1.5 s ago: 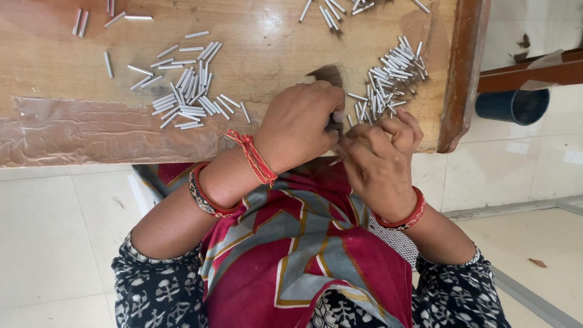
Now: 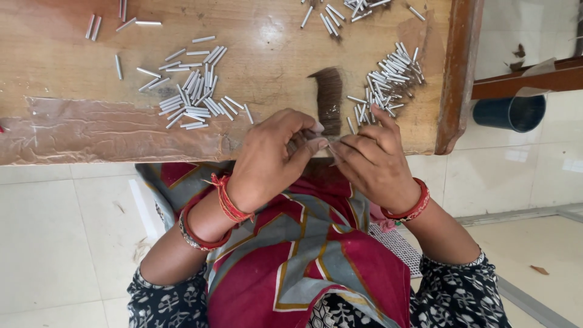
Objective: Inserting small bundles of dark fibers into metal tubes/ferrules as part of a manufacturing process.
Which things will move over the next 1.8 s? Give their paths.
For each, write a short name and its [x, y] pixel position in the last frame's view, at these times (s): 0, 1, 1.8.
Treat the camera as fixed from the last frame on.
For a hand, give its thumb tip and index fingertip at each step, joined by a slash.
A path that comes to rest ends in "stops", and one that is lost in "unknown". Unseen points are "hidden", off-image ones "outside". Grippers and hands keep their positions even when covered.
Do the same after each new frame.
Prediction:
left hand: [319, 143]/[313, 127] [339, 135]/[336, 116] [296, 169]/[302, 126]

